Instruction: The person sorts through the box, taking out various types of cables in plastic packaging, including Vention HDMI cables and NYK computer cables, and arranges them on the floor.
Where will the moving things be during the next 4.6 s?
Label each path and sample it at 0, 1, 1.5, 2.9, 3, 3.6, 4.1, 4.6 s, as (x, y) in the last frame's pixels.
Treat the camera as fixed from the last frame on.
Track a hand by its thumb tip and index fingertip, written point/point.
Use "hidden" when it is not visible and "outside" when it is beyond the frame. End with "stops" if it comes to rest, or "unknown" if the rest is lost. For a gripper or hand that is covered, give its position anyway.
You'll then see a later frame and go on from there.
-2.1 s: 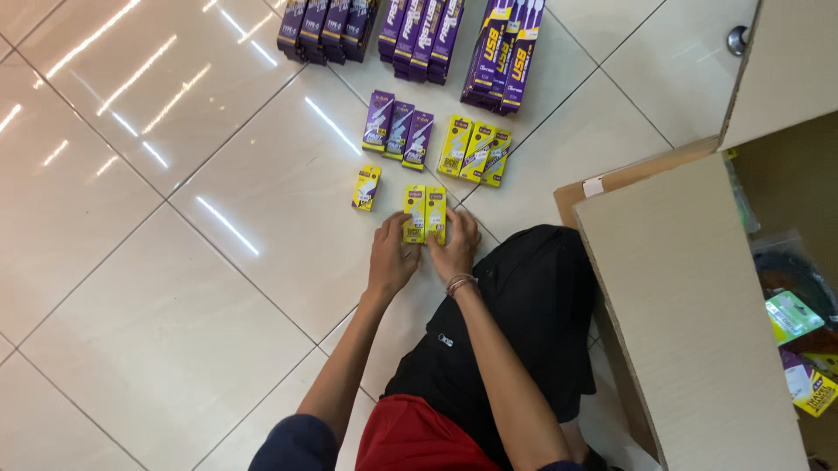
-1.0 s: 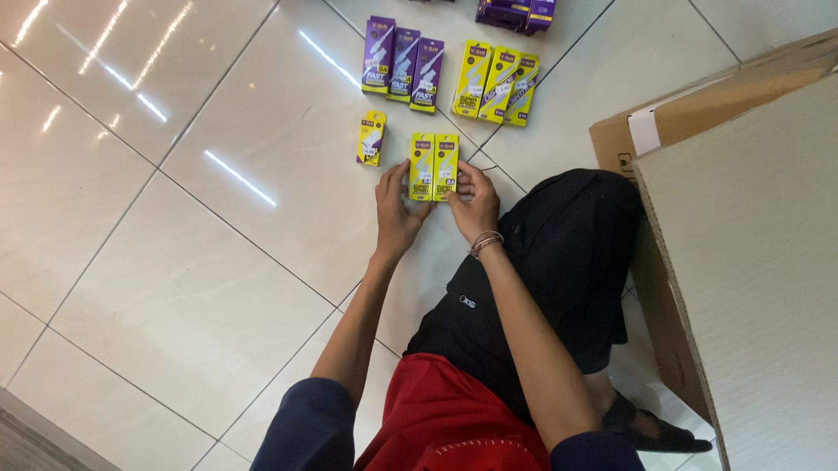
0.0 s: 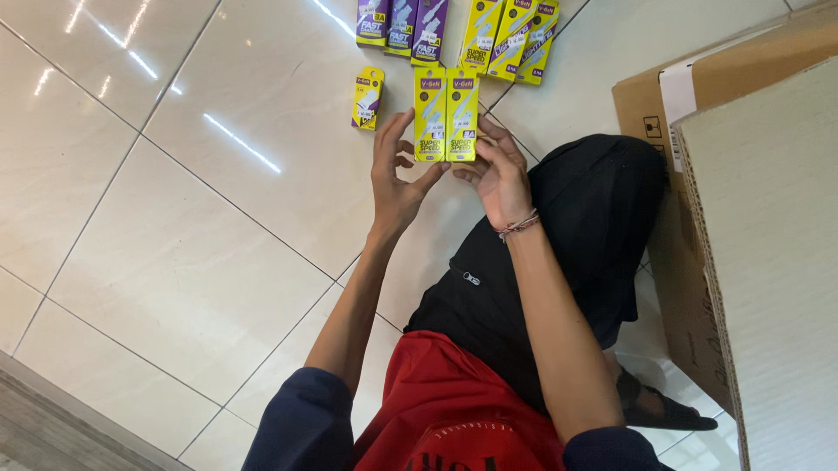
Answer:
yellow V-GeN Super Speed cable box: (429, 115) (454, 105) (463, 121) (482, 140) (480, 140) (472, 139) (332, 62) outside
yellow V-GeN Super Speed cable box: (462, 115) (492, 109) (499, 119) (522, 137) (521, 136) (514, 140) (374, 73) (331, 5)
left hand: (445, 161)/(409, 109) (466, 166)/(425, 104) (483, 180)/(440, 107) (479, 182)/(457, 121) (478, 183)/(455, 120) (478, 181)/(456, 116) (360, 89)/(318, 62) (307, 35)/outside
right hand: (475, 144)/(476, 116) (509, 157)/(516, 112) (511, 156)/(520, 107) (551, 140)/(511, 116) (545, 141)/(511, 118) (495, 164)/(532, 144) (375, 101)/(379, 59) (323, 65)/(315, 3)

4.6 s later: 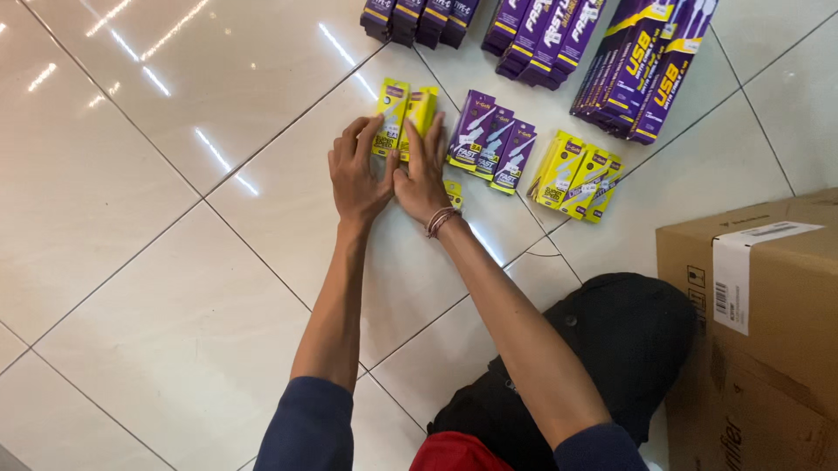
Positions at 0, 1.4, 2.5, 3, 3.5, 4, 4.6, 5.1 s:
yellow V-GeN Super Speed cable box: (389, 118) (406, 115) stops
yellow V-GeN Super Speed cable box: (419, 122) (432, 119) (435, 131) stops
green phone case in clear bag: hidden hidden hidden outside outside (824, 267) outside outside
left hand: (397, 148)/(382, 115) (414, 161)/(390, 120) (508, 260)/(505, 273) outside outside (759, 274)/(782, 247) outside (754, 312)/(733, 281)
right hand: (400, 172)/(406, 119) (400, 184)/(402, 143) (540, 257)/(532, 255) outside outside outside outside outside

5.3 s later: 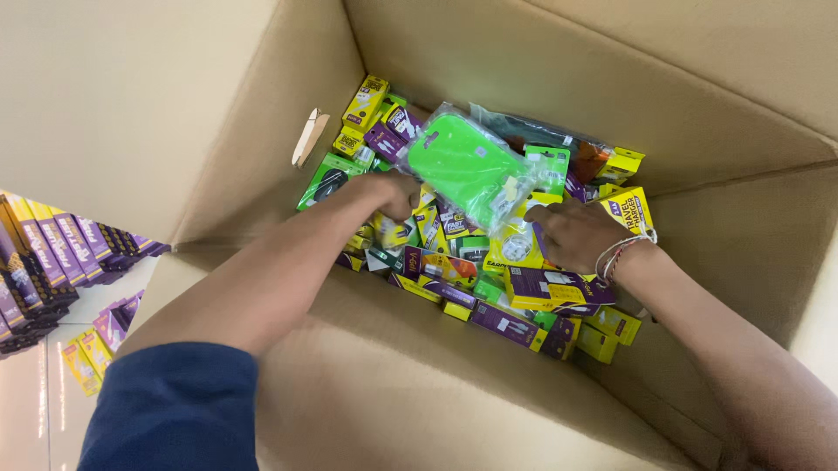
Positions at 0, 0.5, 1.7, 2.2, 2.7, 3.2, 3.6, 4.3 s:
small yellow charger box: (420, 199) (421, 201) (421, 212) (422, 197) (419, 185) (441, 154) (73, 328) (157, 363)
yellow cable box with purple stripe: hidden hidden hidden (408, 268) (468, 202) (500, 174) (120, 325) (178, 346)
left hand: (400, 223)/(412, 212) (407, 221)/(403, 202) (407, 215)/(401, 200) (406, 224)/(420, 180) (404, 214)/(429, 152) (426, 206)/(467, 111) (77, 394)/outside (155, 384)/(120, 351)
right hand: (549, 239)/(537, 223) (548, 241)/(533, 223) (437, 274)/(443, 256) (414, 271)/(432, 272) (465, 234)/(489, 201) (483, 226)/(524, 182) (137, 402)/(165, 363) (189, 376)/(209, 352)

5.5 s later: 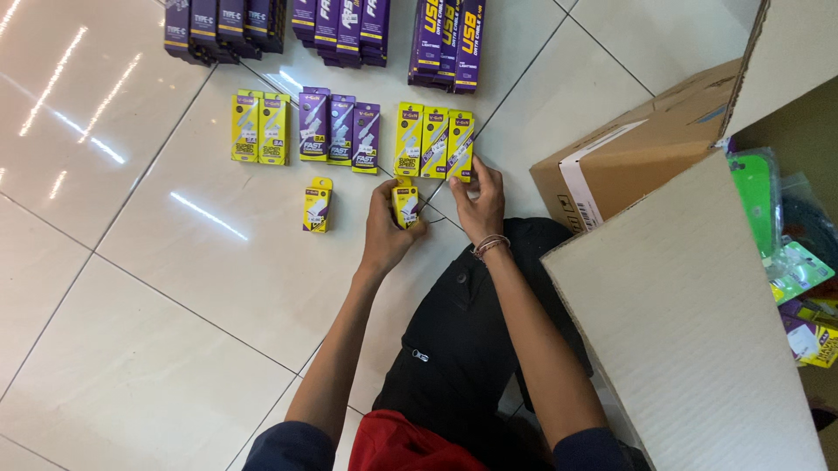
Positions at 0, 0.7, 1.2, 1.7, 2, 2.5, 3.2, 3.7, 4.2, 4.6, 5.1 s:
yellow V-GeN Super Speed cable box: (409, 139) (409, 139) (409, 139) (405, 142) (360, 158) (244, 127) (249, 122) (250, 126) (250, 126) (250, 126) hidden
small yellow charger box: (406, 205) (352, 200) (344, 205) (346, 215) (346, 215) (346, 215) (346, 215) (346, 215) (346, 215) (346, 215) hidden
left hand: (427, 226)/(397, 182) (360, 243)/(342, 201) (348, 235)/(330, 195) (416, 183)/(408, 154) (375, 196)/(355, 170) (268, 165)/(237, 144) (295, 167)/(272, 144) (300, 186)/(296, 208) (504, 331)/(500, 351) outside (784, 297)/(777, 284)
right hand: (453, 178)/(473, 157) (355, 227)/(362, 203) (382, 223)/(385, 198) (436, 208)/(434, 196) (422, 211)/(418, 200) (338, 195)/(330, 186) (309, 176)/(301, 166) (338, 167)/(339, 159) (531, 312)/(512, 335) outside outside

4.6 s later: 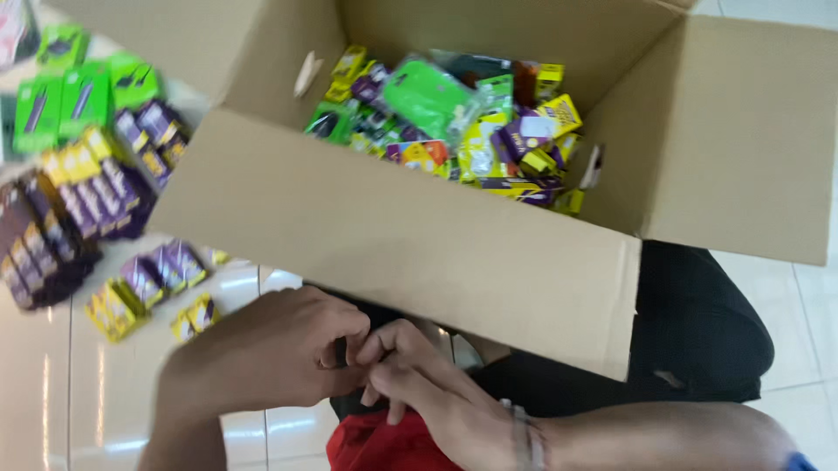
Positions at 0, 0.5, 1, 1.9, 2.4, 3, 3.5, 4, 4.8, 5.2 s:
orange and purple V-GeN memory card pack: (419, 157) (419, 157) (420, 170) (430, 158) (425, 139) (403, 156) stops
yellow earphone pouch: (482, 148) (482, 148) (482, 148) (482, 148) (480, 162) (478, 118) (454, 111) (453, 121) (435, 145) (435, 145)
purple and yellow travel charger box: (541, 127) (541, 127) (541, 127) (541, 127) (554, 129) (539, 147) stops
left hand: (365, 380)/(329, 373) (443, 123)/(439, 119) (432, 147)/(439, 140) (426, 138)/(427, 151) (422, 125)/(429, 124) (459, 105)/(457, 108) (433, 94)/(422, 104) (459, 85)/(452, 97) (433, 121)/(431, 95) (430, 122)/(432, 96)
right hand: (383, 367)/(367, 370) (500, 98)/(494, 92) (500, 129)/(492, 117) (492, 130)/(492, 126) (485, 159)/(483, 134) (474, 107)/(472, 110) (486, 98)/(482, 104) (480, 102)/(470, 113) (509, 98)/(514, 101) (502, 98)/(497, 110)

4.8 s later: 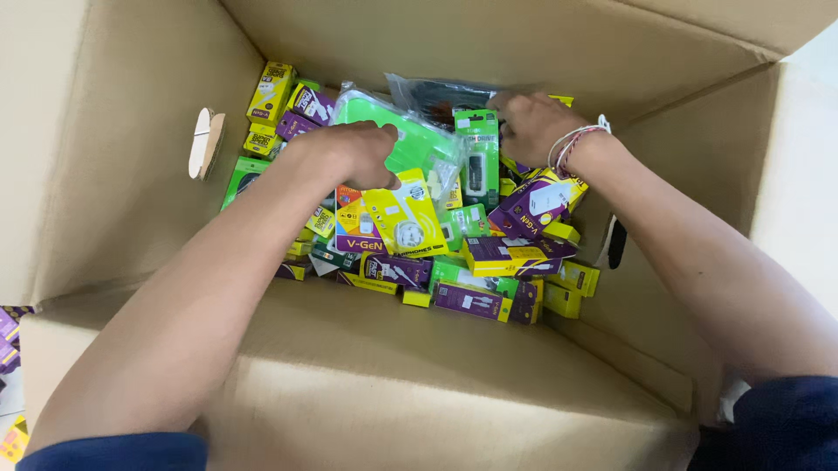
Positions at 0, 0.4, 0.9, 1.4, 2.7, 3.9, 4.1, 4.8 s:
green phone case in clear bag: (399, 141) (399, 141) (381, 146) (388, 150) (388, 150) (388, 150) hidden hidden
long yellow V-GeN box: (271, 92) (271, 92) (271, 92) (271, 92) hidden (447, 137) (462, 153) (463, 191)
small yellow Super Speed box: (261, 140) (261, 140) (261, 140) (261, 140) (261, 140) (395, 115) (390, 135) (422, 148)
left hand: (395, 183)/(388, 136) (392, 185)/(390, 138) (402, 150)/(403, 110) (323, 153)/(332, 134) (287, 110)/(289, 95) (373, 156)/(403, 98) (361, 152)/(414, 130) (454, 126)/(456, 116)
right hand: (495, 133)/(500, 128) (487, 140)/(480, 148) (482, 109)/(472, 120) (473, 136)/(471, 128) (472, 144)/(468, 139) (454, 124)/(451, 116) (464, 142)/(466, 115) (468, 118)/(429, 132)

